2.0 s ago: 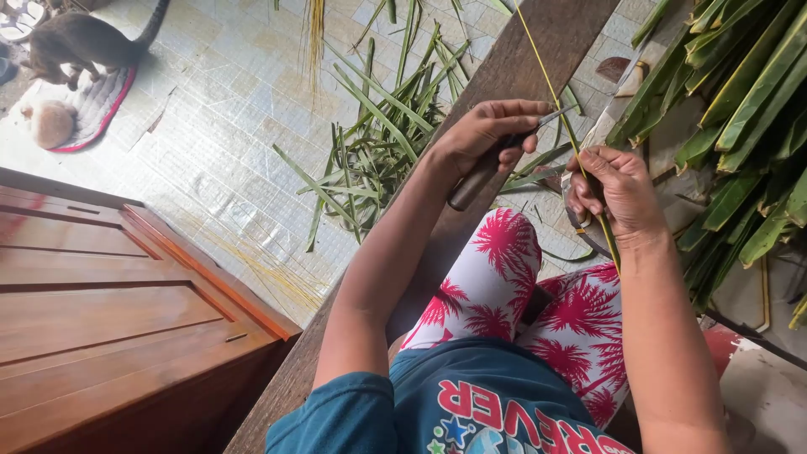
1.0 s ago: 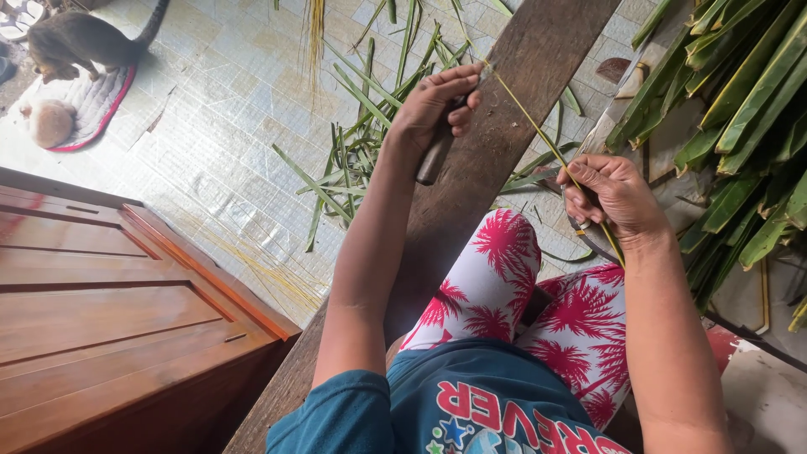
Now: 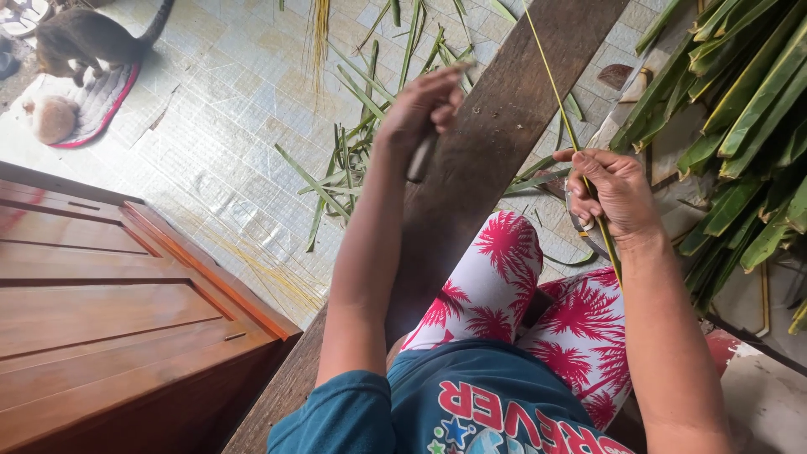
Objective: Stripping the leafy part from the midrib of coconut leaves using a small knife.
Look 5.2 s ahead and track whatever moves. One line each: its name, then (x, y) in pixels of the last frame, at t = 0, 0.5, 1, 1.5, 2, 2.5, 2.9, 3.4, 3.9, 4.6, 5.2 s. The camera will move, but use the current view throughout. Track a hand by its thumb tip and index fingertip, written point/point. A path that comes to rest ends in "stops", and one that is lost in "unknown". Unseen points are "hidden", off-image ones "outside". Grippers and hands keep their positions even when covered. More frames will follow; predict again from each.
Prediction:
small wooden-handled knife: (432, 131) (507, 164) (504, 162) (479, 147) (435, 124) (359, 109) (348, 143) (337, 174) hidden hidden hidden
coconut leaflet with yellow midrib: (570, 132) (577, 145) (567, 139) (551, 142) (537, 152) (529, 162) (545, 152) (549, 151) (554, 149) (561, 143) (573, 140)
left hand: (457, 80)/(472, 63) (543, 132)/(557, 120) (541, 126)/(552, 117) (512, 107)/(522, 100) (457, 80)/(460, 76) (359, 65)/(359, 47) (390, 115)/(379, 131) (381, 144)/(378, 144) (408, 137)/(403, 161) (413, 112)/(397, 108) (389, 90)/(396, 93)
right hand: (575, 160)/(556, 160) (590, 149)/(563, 159) (568, 155)/(554, 163) (555, 163)/(549, 183) (546, 175)/(529, 181) (543, 187)/(525, 193) (554, 178)/(539, 183) (556, 174)/(542, 182) (559, 169)/(543, 178) (563, 164)/(546, 174) (576, 166)/(554, 163)

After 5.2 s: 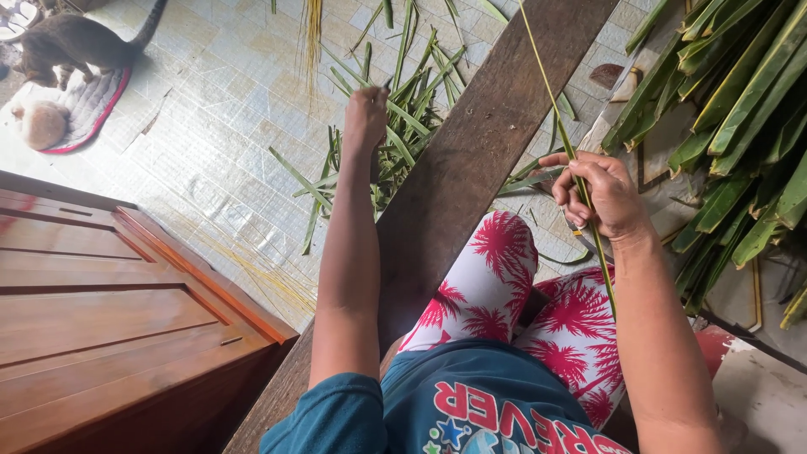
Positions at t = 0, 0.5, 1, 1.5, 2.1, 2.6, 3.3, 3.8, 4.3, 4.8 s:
small wooden-handled knife: hidden (501, 164) (461, 127) (478, 155) (490, 170) (497, 174) (495, 168) (473, 152) (440, 137) (386, 119)
coconut leaflet with yellow midrib: (565, 139) (558, 136) (538, 140) (533, 119) (527, 126) (536, 116) (526, 121) (512, 124) (497, 134) (497, 127)
left hand: (383, 91)/(389, 94) (536, 131)/(550, 121) (482, 86)/(488, 78) (501, 119)/(510, 108) (512, 134)/(522, 120) (520, 138)/(528, 121) (518, 132)/(525, 123) (496, 115)/(500, 109) (457, 96)/(459, 93) (387, 76)/(389, 68)
right hand: (569, 164)/(546, 162) (561, 153)/(542, 155) (545, 179)/(542, 154) (544, 127)/(535, 136) (521, 148)/(520, 142) (536, 137)/(539, 139) (531, 145)/(534, 145) (519, 147)/(520, 141) (514, 155)/(512, 146) (516, 154)/(513, 142)

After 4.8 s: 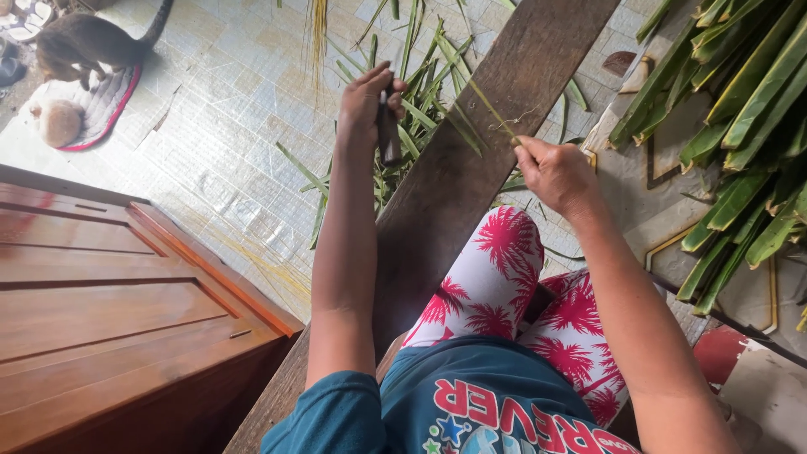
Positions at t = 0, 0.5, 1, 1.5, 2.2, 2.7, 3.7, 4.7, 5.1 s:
small wooden-handled knife: (387, 116) (486, 162) (482, 160) (474, 153) (425, 129) (460, 156) (400, 122) (454, 149) (434, 135)
coconut leaflet with yellow midrib: (501, 122) (526, 117) (522, 118) (515, 119) (499, 130) (511, 120) (502, 127) stops
left hand: (388, 72)/(390, 63) (516, 125)/(524, 116) (512, 127)/(518, 121) (502, 120)/(510, 112) (443, 87)/(452, 83) (489, 121)/(499, 110) (408, 75)/(419, 64) (480, 109)/(488, 101) (453, 94)/(461, 86)
right hand: (520, 150)/(517, 138) (532, 131)/(525, 144) (530, 136)/(523, 143) (526, 138)/(518, 143) (514, 155)/(506, 152) (524, 137)/(514, 138) (516, 150)/(508, 141) (528, 142)/(520, 135) (523, 147)/(522, 135)

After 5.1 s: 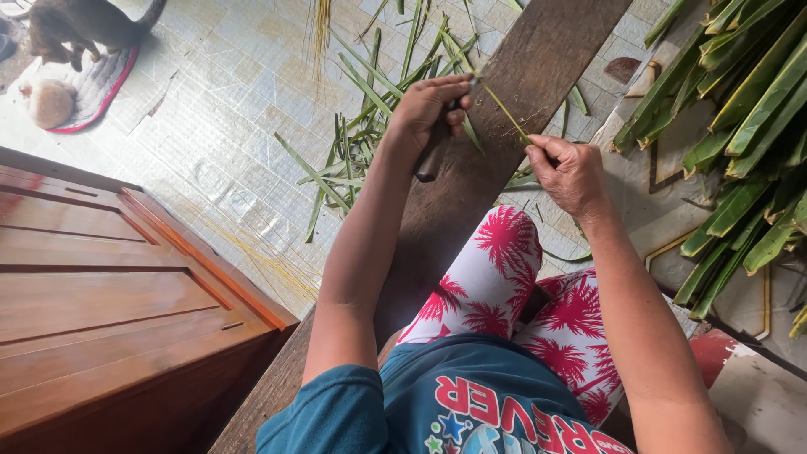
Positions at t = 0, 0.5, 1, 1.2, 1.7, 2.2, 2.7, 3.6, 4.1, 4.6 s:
small wooden-handled knife: (441, 130) (409, 112) (486, 163) (486, 163) (474, 152) (434, 128) (456, 148) (464, 152) (419, 121) (476, 158)
coconut leaflet with yellow midrib: (516, 126) (516, 125) (536, 116) (536, 116) (527, 124) (518, 131) (531, 124) (523, 130) (511, 136) (541, 121)
left hand: (463, 90)/(472, 82) (412, 66)/(421, 53) (518, 130)/(529, 118) (519, 130)/(531, 118) (504, 119)/(513, 110) (458, 88)/(467, 78) (490, 110)/(496, 99) (495, 121)/(507, 112) (439, 80)/(448, 68) (513, 120)/(523, 109)
right hand: (531, 147)/(531, 134) (530, 149)/(530, 136) (543, 135)/(537, 140) (546, 134)/(539, 142) (538, 144)/(535, 142) (529, 152)/(530, 149) (534, 146)/(540, 136) (528, 147)/(532, 142) (523, 153)/(524, 145) (544, 136)/(540, 137)

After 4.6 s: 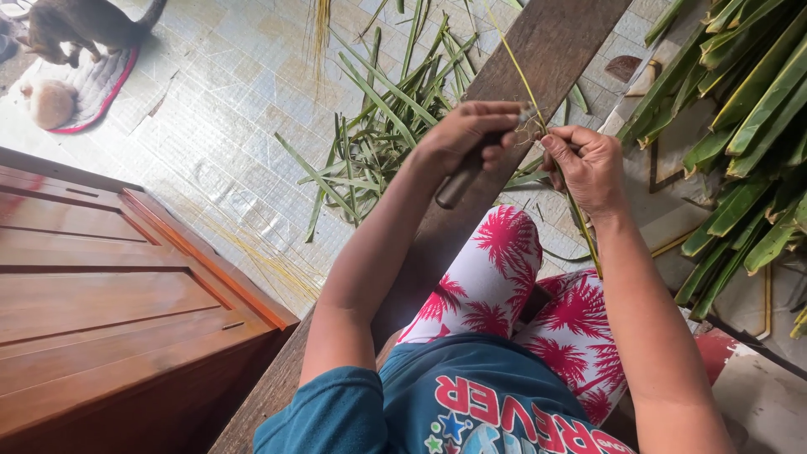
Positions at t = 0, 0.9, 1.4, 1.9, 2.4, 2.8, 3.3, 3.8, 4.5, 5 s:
small wooden-handled knife: (477, 158) (485, 162) (459, 141) (417, 114) (470, 161) (461, 148) (413, 117) (481, 160) (474, 151) (496, 167)
coconut leaflet with yellow midrib: (541, 120) (544, 120) (528, 127) (513, 137) (530, 124) (521, 128) (509, 137) (526, 126) (536, 119) (539, 114)
left hand: (513, 119)/(523, 108) (522, 124)/(534, 114) (488, 101)/(499, 89) (430, 64)/(439, 47) (508, 128)/(519, 117) (490, 110)/(499, 104) (430, 68)/(441, 59) (514, 129)/(519, 126) (500, 106)/(508, 94) (525, 128)/(537, 116)
right hand: (544, 135)/(540, 136) (547, 140)/(541, 160) (538, 150)/(529, 160) (527, 161)/(523, 183) (536, 143)/(527, 152) (532, 149)/(524, 159) (521, 160)/(517, 169) (531, 146)/(526, 156) (541, 139)/(536, 140) (543, 135)/(535, 143)

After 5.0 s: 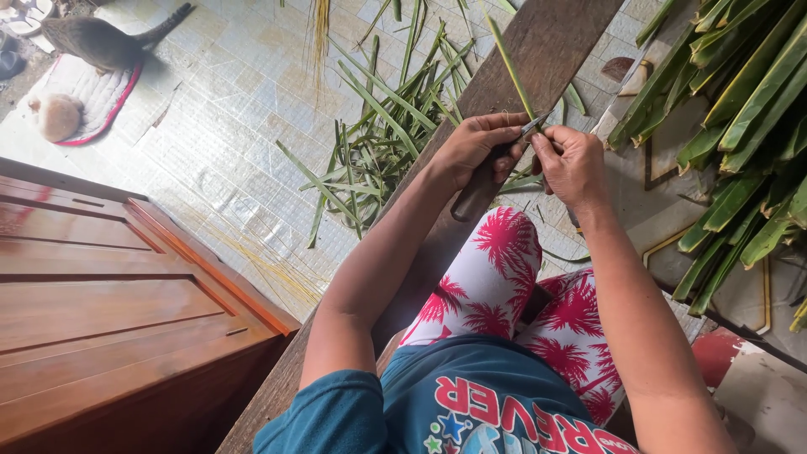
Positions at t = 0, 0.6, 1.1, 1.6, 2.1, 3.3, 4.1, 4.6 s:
small wooden-handled knife: (490, 169) (496, 171) (493, 170) (463, 150) (425, 133) (478, 173) (447, 150) (418, 130)
coconut leaflet with yellow midrib: (531, 116) (531, 117) (523, 120) (510, 127) (496, 138) (524, 127) (510, 132) (500, 137)
left hand: (518, 131)/(529, 118) (521, 134)/(530, 119) (518, 135)/(523, 124) (486, 109)/(490, 103) (446, 95)/(452, 89) (510, 136)/(518, 128) (474, 108)/(482, 101) (435, 88)/(444, 81)
right hand: (535, 137)/(528, 145) (535, 135)/(529, 133) (532, 142)/(530, 135) (520, 147)/(517, 140) (511, 160)/(510, 145) (534, 141)/(526, 145) (523, 148)/(516, 147) (518, 158)/(507, 157)

